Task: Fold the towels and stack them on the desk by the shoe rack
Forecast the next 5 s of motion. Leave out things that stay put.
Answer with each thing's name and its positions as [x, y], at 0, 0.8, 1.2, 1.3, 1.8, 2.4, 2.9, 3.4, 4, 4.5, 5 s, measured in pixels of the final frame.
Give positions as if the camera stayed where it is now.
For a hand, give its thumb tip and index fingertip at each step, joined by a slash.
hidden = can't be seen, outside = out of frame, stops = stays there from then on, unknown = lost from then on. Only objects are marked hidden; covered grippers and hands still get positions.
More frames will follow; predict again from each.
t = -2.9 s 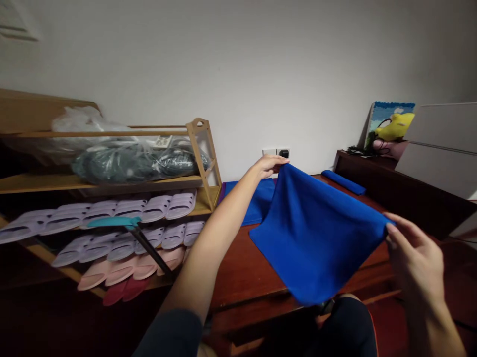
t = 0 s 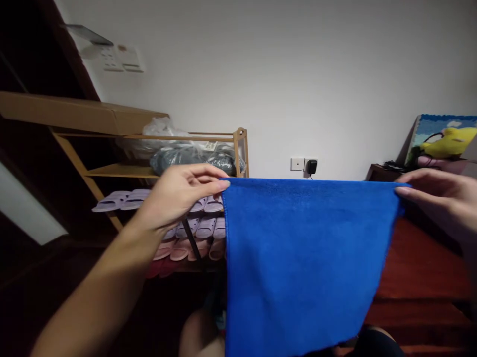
blue towel: [306, 260] [288, 258] [289, 264] [291, 270] [291, 278] [294, 268] [294, 237] [291, 230] [287, 242] [287, 247] [285, 246]
stack of blue and purple towels: [286, 200] [286, 200] [286, 200] [277, 200] [282, 219] [236, 256] stops
left hand: [230, 187]/[228, 181] [254, 208]/[252, 208] [254, 212]/[252, 212] [255, 215]/[252, 217] [251, 246]/[246, 249] [226, 228]/[222, 230] [225, 178]/[220, 175] [248, 171]/[243, 173] [257, 191]/[256, 193] [265, 200]/[265, 196] [279, 209]/[275, 202]
right hand: [389, 193]/[388, 187] [305, 207]/[307, 208] [307, 214]/[309, 213] [310, 216]/[311, 215] [326, 246]/[328, 247] [373, 240]/[371, 233] [378, 185]/[380, 175] [339, 174]/[340, 173] [313, 196]/[314, 199] [302, 201]/[305, 198] [288, 210]/[292, 204]

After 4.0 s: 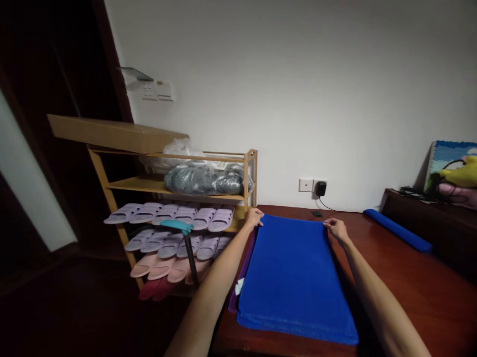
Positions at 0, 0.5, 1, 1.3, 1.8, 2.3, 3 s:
blue towel: [294, 273] [294, 278] [292, 277] [293, 278] [293, 271] [292, 255] [286, 230]
stack of blue and purple towels: [240, 278] [240, 278] [240, 278] [240, 278] [293, 274] [292, 258] [286, 233]
left hand: [265, 212]/[263, 214] [273, 222]/[272, 217] [287, 234]/[282, 224] [282, 240]/[279, 232] [301, 317]/[304, 285] [298, 286]/[299, 264] [293, 247]/[293, 235]
right hand: [323, 221]/[325, 224] [312, 226]/[315, 222] [297, 235]/[301, 228] [304, 237]/[311, 233] [313, 303]/[309, 277] [309, 279]/[305, 260] [312, 238]/[310, 229]

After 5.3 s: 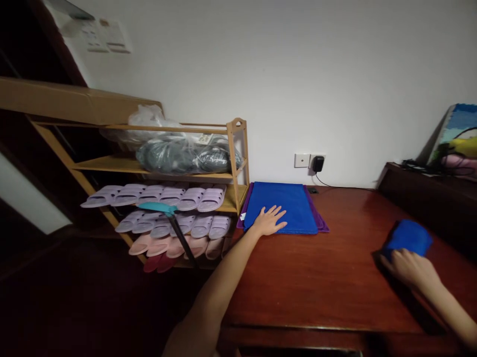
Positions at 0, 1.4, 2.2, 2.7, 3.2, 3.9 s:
blue towel: hidden [314, 317] [322, 297] [308, 287] [314, 287] [312, 285]
left hand: [286, 223]/[286, 212] [277, 229]/[288, 229] [280, 247]/[285, 245] [312, 330]/[314, 287] [308, 315]/[309, 280] [330, 281]/[331, 258]

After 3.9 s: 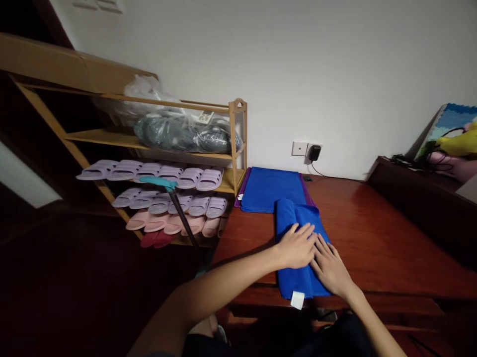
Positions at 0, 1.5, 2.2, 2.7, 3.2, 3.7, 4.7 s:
blue towel: [300, 248] [325, 261] [320, 263] [316, 265] [305, 260] [321, 270] [364, 257]
left hand: [314, 250]/[317, 233] [286, 269]/[285, 244] [258, 229]/[258, 217] [253, 226]/[256, 223] [232, 220]/[229, 213] [224, 235]/[215, 237] [369, 292]/[364, 279]
right hand: [308, 259]/[306, 240] [358, 258]/[356, 239] [380, 231]/[386, 225] [377, 226]/[380, 229] [388, 226]/[393, 224] unknown

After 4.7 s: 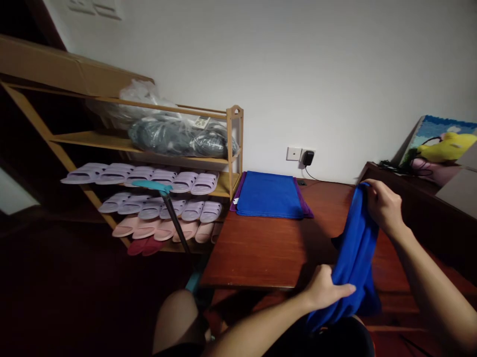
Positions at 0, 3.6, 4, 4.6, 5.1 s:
blue towel: [356, 258] [304, 243] [309, 240] stops
left hand: [361, 290]/[356, 279] [223, 271]/[235, 249] [256, 242]/[268, 225] [309, 214]/[309, 205] [303, 203]/[300, 202]

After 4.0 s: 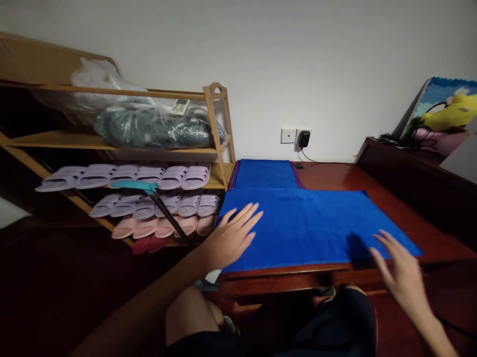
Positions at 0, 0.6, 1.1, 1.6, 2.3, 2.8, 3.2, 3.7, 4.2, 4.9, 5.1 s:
blue towel: [309, 227] [309, 227] [312, 226] [320, 229] [335, 194] [324, 185] [315, 178] [311, 169] [307, 171] [300, 180] [300, 180]
left hand: [253, 234]/[265, 215] [308, 198]/[307, 190] [300, 188]/[297, 187] [304, 174]/[302, 174] [273, 133]/[272, 122] [257, 126]/[255, 125] [251, 119]/[244, 128] [245, 107]/[237, 121] [245, 114]/[243, 117] [241, 109]/[238, 109] [242, 112]/[238, 109]
right hand: [375, 256]/[375, 236] [305, 286]/[309, 259] [319, 281]/[325, 260] [337, 287]/[339, 273] [430, 167]/[435, 153] [422, 135]/[424, 129] [409, 123]/[406, 130] [404, 118]/[401, 129] [391, 129]/[396, 130] [382, 139]/[377, 128] [382, 142]/[378, 128]

